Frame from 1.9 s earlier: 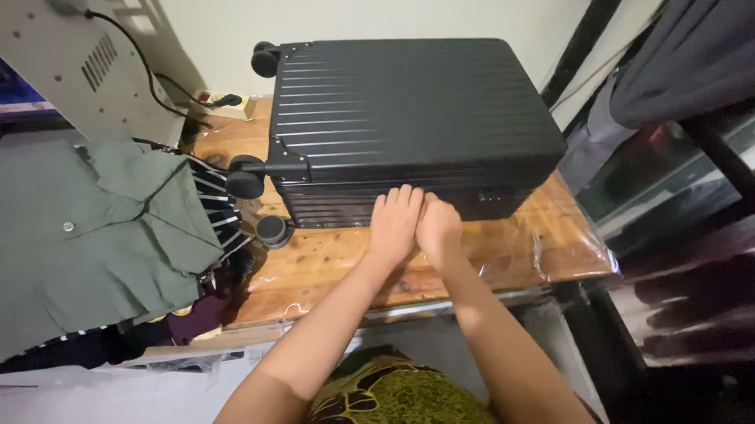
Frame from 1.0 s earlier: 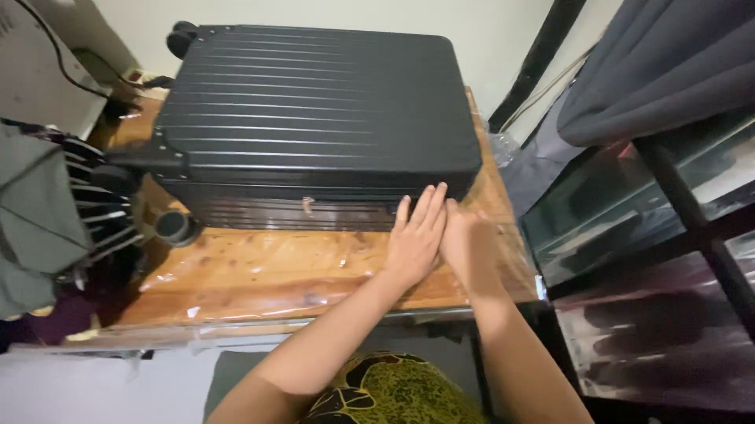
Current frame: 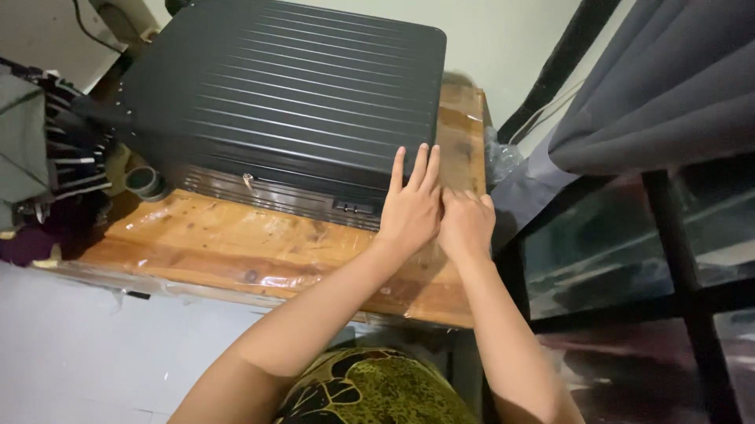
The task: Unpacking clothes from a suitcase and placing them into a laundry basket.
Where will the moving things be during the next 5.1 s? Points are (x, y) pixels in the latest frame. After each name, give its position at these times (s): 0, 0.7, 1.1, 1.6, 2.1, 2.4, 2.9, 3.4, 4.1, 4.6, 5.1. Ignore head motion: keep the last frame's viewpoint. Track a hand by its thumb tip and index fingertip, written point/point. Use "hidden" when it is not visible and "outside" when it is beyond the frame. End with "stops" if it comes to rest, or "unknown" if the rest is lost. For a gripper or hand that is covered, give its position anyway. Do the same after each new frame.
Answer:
left hand: (437, 202)/(430, 181) (440, 160)/(426, 136) (440, 122)/(427, 91) (447, 107)/(437, 74) (452, 99)/(446, 50) (433, 93)/(426, 50) (318, 184)/(308, 147) (239, 181)/(233, 178) (154, 157)/(153, 154) (76, 130)/(70, 135) (71, 121)/(64, 123)
right hand: (444, 207)/(442, 203) (443, 152)/(444, 156) (447, 107)/(448, 112) (443, 87)/(448, 95) (449, 78)/(448, 85) (436, 66)/(435, 68) (312, 158)/(314, 155) (228, 176)/(243, 177) (150, 152)/(163, 154) (69, 127)/(79, 123) (61, 113)/(50, 69)

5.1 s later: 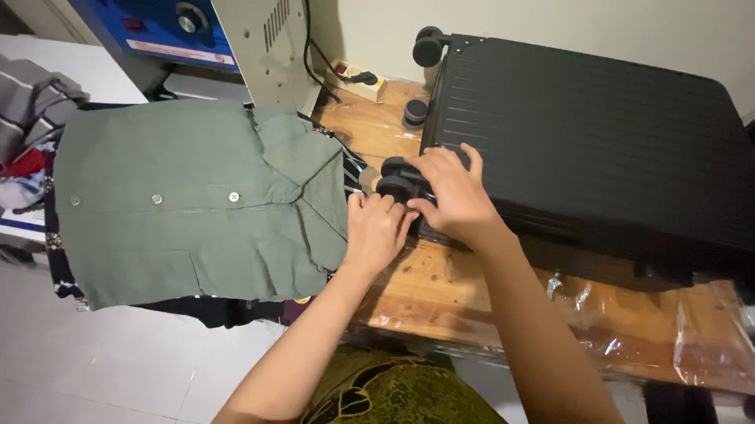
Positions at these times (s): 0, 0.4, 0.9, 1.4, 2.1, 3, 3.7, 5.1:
black hard-shell suitcase: (584, 153) (589, 147) (580, 156) (586, 164) (598, 178) (593, 166) stops
left hand: (413, 213)/(402, 214) (409, 216)/(400, 216) (407, 227)/(398, 228) (420, 242)/(420, 223) (419, 201)/(410, 203) (423, 139)/(412, 134) (429, 78)/(418, 75) (561, 251)/(610, 236)
right hand: (412, 207)/(412, 160) (393, 202)/(408, 158) (394, 205)/(403, 175) (410, 230)/(421, 192) (431, 252)/(437, 209) (421, 156)/(452, 109) (433, 102)/(458, 43) (608, 254)/(691, 238)

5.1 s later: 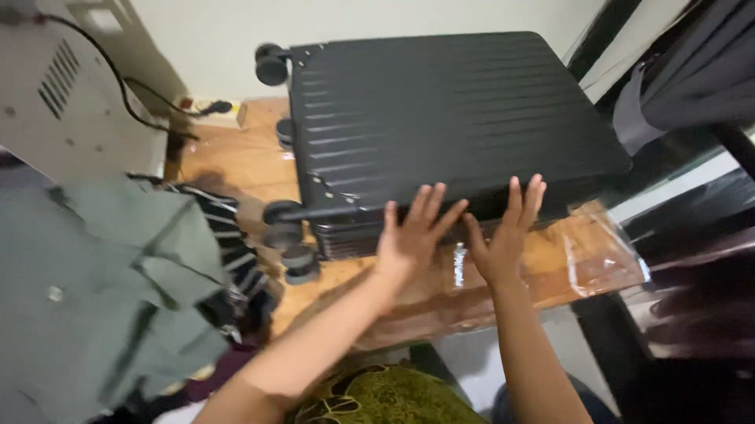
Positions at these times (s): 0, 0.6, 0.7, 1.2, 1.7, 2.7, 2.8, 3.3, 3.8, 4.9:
black hard-shell suitcase: (442, 135) (447, 128) (449, 127) (448, 135) (453, 126) (476, 129) stops
left hand: (436, 225)/(463, 200) (471, 174)/(497, 134) (476, 168)/(505, 126) (469, 179)/(505, 146) (536, 116)/(579, 72) (609, 81)/(593, 53) (599, 71)/(587, 44) (575, 82)/(554, 55) (561, 74)/(540, 59) (576, 114)/(559, 84)
right hand: (468, 215)/(517, 181) (505, 165)/(528, 139) (514, 159)/(531, 136) (530, 170)/(535, 157) (547, 137)/(564, 110) (595, 93)/(594, 70) (579, 90)/(583, 63) (559, 81)/(555, 73) (551, 77)/(548, 69) (607, 80)/(598, 70)

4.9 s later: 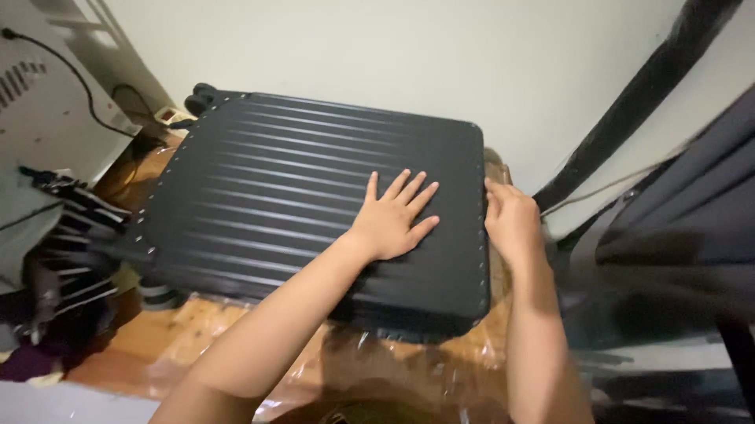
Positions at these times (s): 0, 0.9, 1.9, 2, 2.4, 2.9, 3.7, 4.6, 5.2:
black hard-shell suitcase: (319, 212) (324, 201) (365, 129) (365, 126) (382, 156) stops
left hand: (434, 223)/(432, 182) (287, 190)/(292, 115) (310, 20)/outside (322, 23)/outside (326, 85)/(322, 44) (311, 181)/(318, 170) (303, 161)/(307, 163) (213, 170)/(207, 141) (264, 228)/(269, 205)
right hand: (490, 193)/(488, 178) (363, 173)/(349, 148) outside outside (322, 80)/(334, 37) (334, 180)/(343, 177) (364, 165)/(358, 163) (318, 208)/(343, 218) (259, 274)/(274, 205)

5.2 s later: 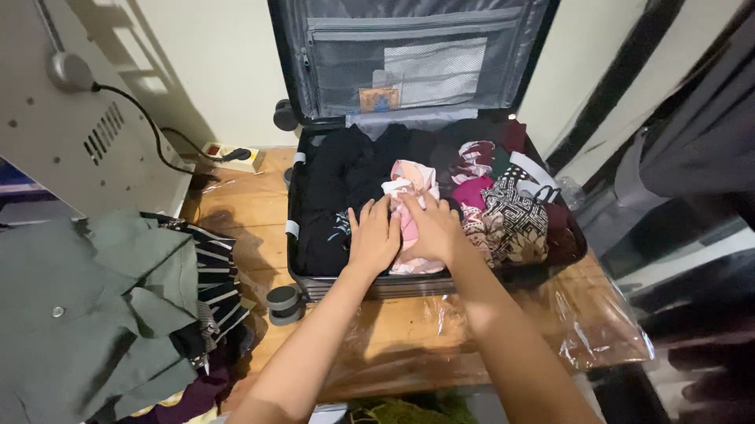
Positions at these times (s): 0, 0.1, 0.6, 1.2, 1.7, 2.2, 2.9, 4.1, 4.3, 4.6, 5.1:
pink and white patterned garment: (413, 218) (413, 217) (427, 231) (446, 231) (471, 207) (534, 200) (386, 225) outside outside outside outside
plain black garment: (377, 230) (377, 230) (377, 230) (377, 230) (377, 230) (383, 243) (336, 244) outside outside outside outside
left hand: (397, 217)/(390, 197) (400, 220)/(387, 197) (412, 287)/(414, 223) (420, 277)/(397, 220) (401, 283)/(392, 245) (368, 193)/(371, 203) (345, 247)/(310, 211) outside outside outside outside
right hand: (402, 259)/(399, 194) (404, 256)/(405, 200) (417, 276)/(426, 225) (434, 259)/(459, 227) (484, 233)/(515, 216) (549, 206)/(612, 185) (347, 263)/(383, 221) outside unknown

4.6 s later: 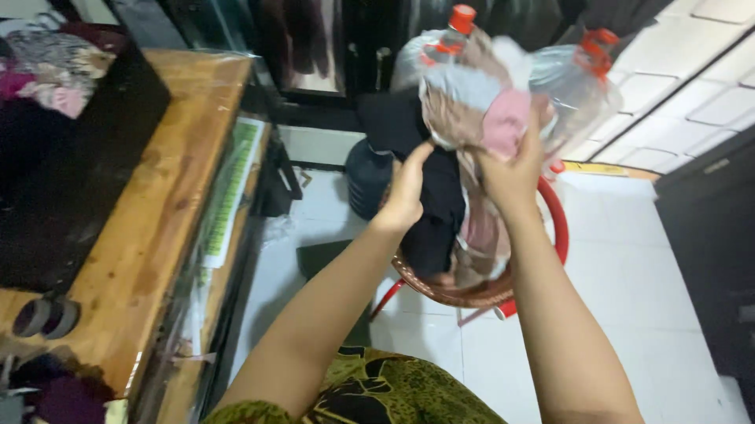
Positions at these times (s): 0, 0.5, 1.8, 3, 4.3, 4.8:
pink and white patterned garment: (478, 130) (502, 230) hidden hidden (456, 255) (456, 255)
plain black garment: (425, 177) (441, 248) hidden hidden (419, 259) (419, 259)
black garment with teal print: hidden hidden (9, 261) outside (396, 126) (471, 223)
left hand: (426, 144)/(432, 139) (462, 208)/(456, 188) (20, 277)/outside outside (385, 144)/(387, 131) (435, 192)/(431, 185)
right hand: (470, 144)/(511, 98) (477, 222)/(494, 178) (65, 272)/(50, 235) (32, 113)/(26, 63) (408, 160)/(414, 114) (440, 190)/(431, 160)

